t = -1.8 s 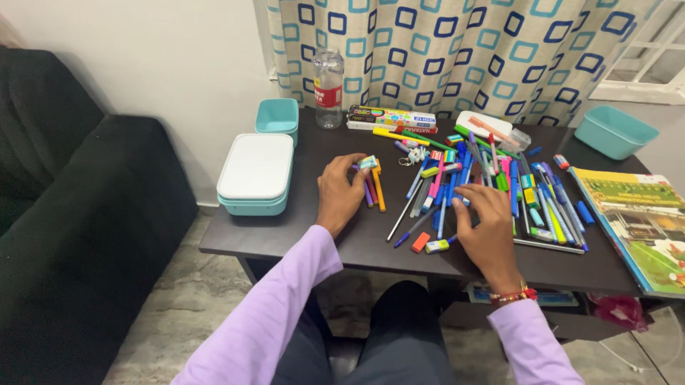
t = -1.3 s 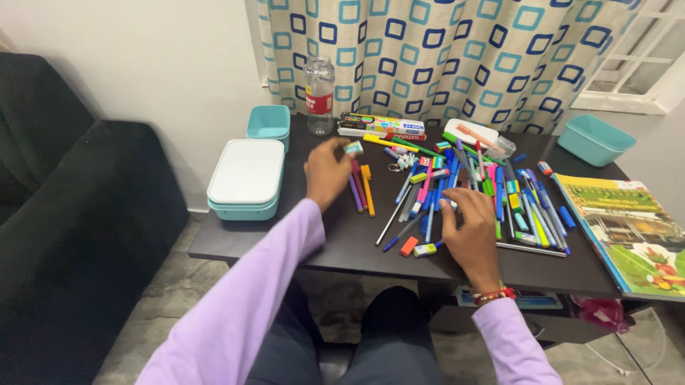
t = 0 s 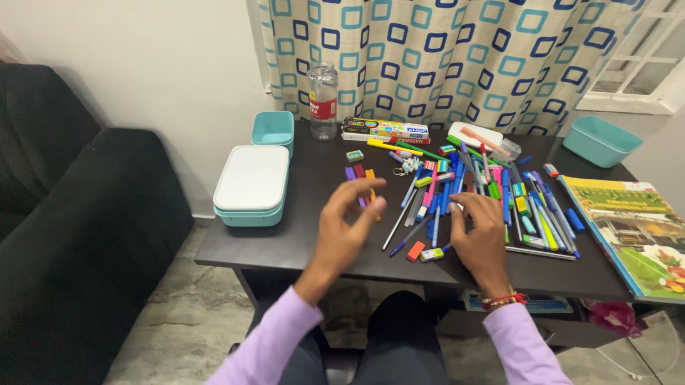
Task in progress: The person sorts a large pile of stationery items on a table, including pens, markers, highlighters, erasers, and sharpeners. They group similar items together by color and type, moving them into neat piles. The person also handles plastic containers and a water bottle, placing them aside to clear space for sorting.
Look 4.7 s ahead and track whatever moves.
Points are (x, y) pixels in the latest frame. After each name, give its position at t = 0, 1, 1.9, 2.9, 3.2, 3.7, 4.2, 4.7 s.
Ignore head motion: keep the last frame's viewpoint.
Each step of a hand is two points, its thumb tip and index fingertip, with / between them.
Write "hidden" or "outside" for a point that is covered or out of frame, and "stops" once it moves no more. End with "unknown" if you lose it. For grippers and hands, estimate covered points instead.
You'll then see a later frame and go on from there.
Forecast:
small teal and white eraser: (354, 155) (354, 155) (354, 155) (354, 155) (354, 155) (354, 155) (355, 151) (394, 146)
left hand: (382, 202)/(382, 184) (363, 319)/(373, 284) (335, 133)/(336, 153) (349, 156)/(343, 156) (344, 145)/(340, 158) (351, 143)/(336, 133) (361, 150)/(355, 144) (398, 151)/(397, 133)
right hand: (453, 207)/(452, 198) (459, 201)/(460, 192) (454, 213)/(451, 202) (453, 184)/(474, 157) (440, 148)/(452, 125) (436, 147)/(441, 132) (433, 152)/(434, 139) (424, 154)/(427, 136)

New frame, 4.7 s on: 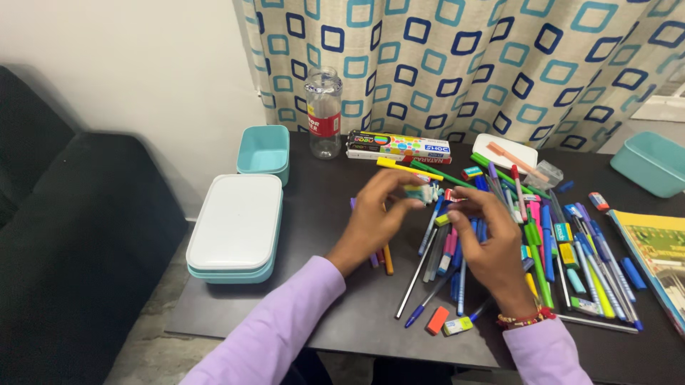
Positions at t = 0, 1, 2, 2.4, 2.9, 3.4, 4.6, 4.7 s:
small teal and white eraser: (413, 192) (327, 176) (325, 180) (325, 180) (325, 180) (325, 180) hidden hidden
small clear plastic pouch: (546, 174) (546, 174) (546, 174) (544, 179) (511, 157) (414, 191) (347, 167) (347, 168)
left hand: (419, 206)/(419, 185) (331, 181)/(316, 174) (423, 208)/(416, 184) (416, 201)/(411, 180) (411, 194)/(404, 173) (411, 201)/(407, 184) (354, 183)/(353, 179) (354, 183)/(353, 176)
right hand: (454, 214)/(459, 191) (471, 206)/(467, 195) (577, 199)/(582, 188) (549, 179)/(565, 177) (525, 157)/(530, 153) (422, 193)/(426, 178) (446, 189)/(449, 174) (447, 189)/(449, 174)

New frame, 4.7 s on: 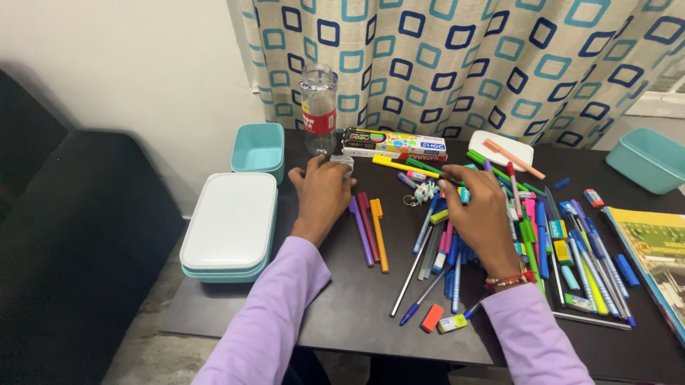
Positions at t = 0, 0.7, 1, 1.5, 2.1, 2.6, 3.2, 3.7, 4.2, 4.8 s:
small white lid: (501, 150) (501, 150) (501, 150) (501, 150) (501, 150) (501, 150) (515, 144) (517, 147) (543, 155) (617, 160)
left hand: (349, 180)/(348, 173) (327, 180)/(328, 155) (370, 174)/(368, 150) (385, 180)/(372, 155) (408, 195)/(404, 178) (417, 200)/(415, 183) (413, 192)/(411, 173) (414, 192)/(410, 172) (414, 196)/(410, 177) (415, 197)/(410, 180)
right hand: (443, 184)/(445, 169) (443, 183)/(446, 169) (443, 184)/(444, 170) (449, 182)/(451, 169) (589, 170)/(591, 166) (670, 174)/(670, 172) (529, 142)/(531, 138) (529, 150)/(538, 139) (548, 161)/(559, 148) (619, 165)/(638, 157)

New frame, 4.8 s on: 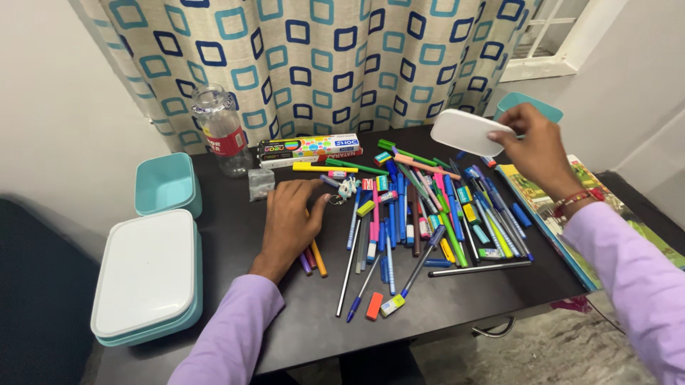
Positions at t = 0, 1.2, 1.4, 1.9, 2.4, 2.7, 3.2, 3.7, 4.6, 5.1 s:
small white lid: (472, 133) (442, 176) (447, 170) (571, 92) (558, 82) (555, 86) (553, 98) (558, 99) (561, 98) (540, 120)
teal rectangular container: (529, 108) (529, 108) (529, 108) (529, 108) (529, 108) (534, 120) (530, 132) (534, 132) (537, 130) (527, 140)
left hand: (328, 198)/(320, 183) (396, 171)/(402, 169) (402, 171)/(406, 167) (390, 164)/(394, 162) (379, 159)/(387, 161) (378, 160)/(387, 163) (376, 161)/(386, 165) stops
right hand: (492, 133)/(504, 123) (442, 224)/(464, 163) (444, 215)/(473, 152) (549, 130)/(587, 99) (547, 117)/(567, 100) (540, 120)/(563, 109) (530, 128)/(570, 123) (540, 129)/(576, 121) (546, 127)/(572, 112) (556, 125)/(594, 107)

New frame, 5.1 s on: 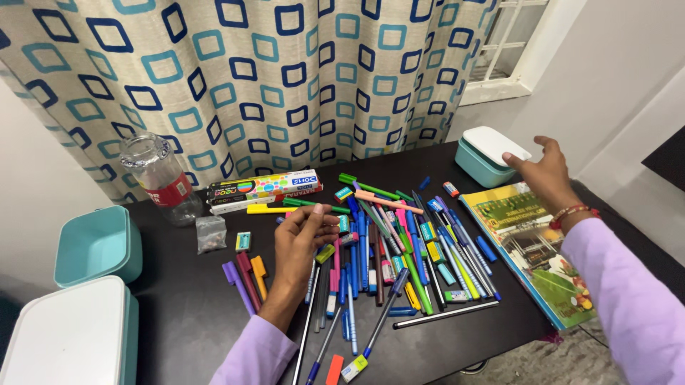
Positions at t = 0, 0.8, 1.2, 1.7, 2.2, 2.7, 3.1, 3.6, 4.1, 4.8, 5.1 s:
small teal square container: (97, 246) (97, 246) (97, 246) (97, 246) (97, 246) (91, 248) (90, 231) (96, 240) (99, 245) (90, 254) (90, 254)
left hand: (318, 209)/(330, 209) (316, 213)/(318, 208) (287, 231)/(282, 217) (237, 293)/(217, 261) (97, 265)/(43, 240) (131, 247)/(41, 220) (120, 240)/(32, 209) (125, 245)/(45, 213) (131, 251)/(53, 219) (110, 251)/(29, 229) (131, 345)/(37, 290)
right hand: (505, 157)/(539, 137) (494, 249)/(501, 227) (451, 261)/(457, 236) (329, 256)/(329, 231) (319, 253)/(319, 237) (320, 257)/(318, 245) stops

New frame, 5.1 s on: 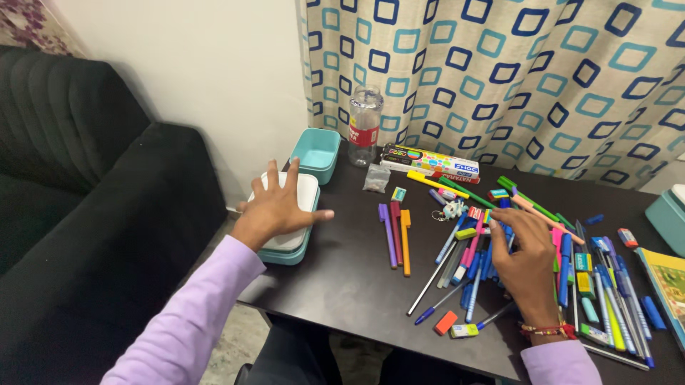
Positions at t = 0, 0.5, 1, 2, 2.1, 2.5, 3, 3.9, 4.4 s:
bunch of assorted pens: (552, 267) (552, 267) (552, 267) (552, 267) (552, 267) (552, 267) (552, 267) (557, 258) (574, 264)
left hand: (332, 219)/(294, 159) (316, 221)/(294, 156) (318, 222)/(296, 155) (339, 208)/(300, 149) (353, 208)/(314, 143) (429, 209)/(407, 159) (421, 196)/(412, 162) (422, 204)/(413, 175) (421, 206)/(414, 178)
right hand: (493, 225)/(496, 215) (494, 225)/(497, 215) (495, 226)/(498, 215) (505, 224)/(507, 214) (511, 222)/(513, 212) (542, 221)/(543, 214) (564, 223)/(572, 216) (518, 264)/(518, 244) (542, 270)/(536, 253)

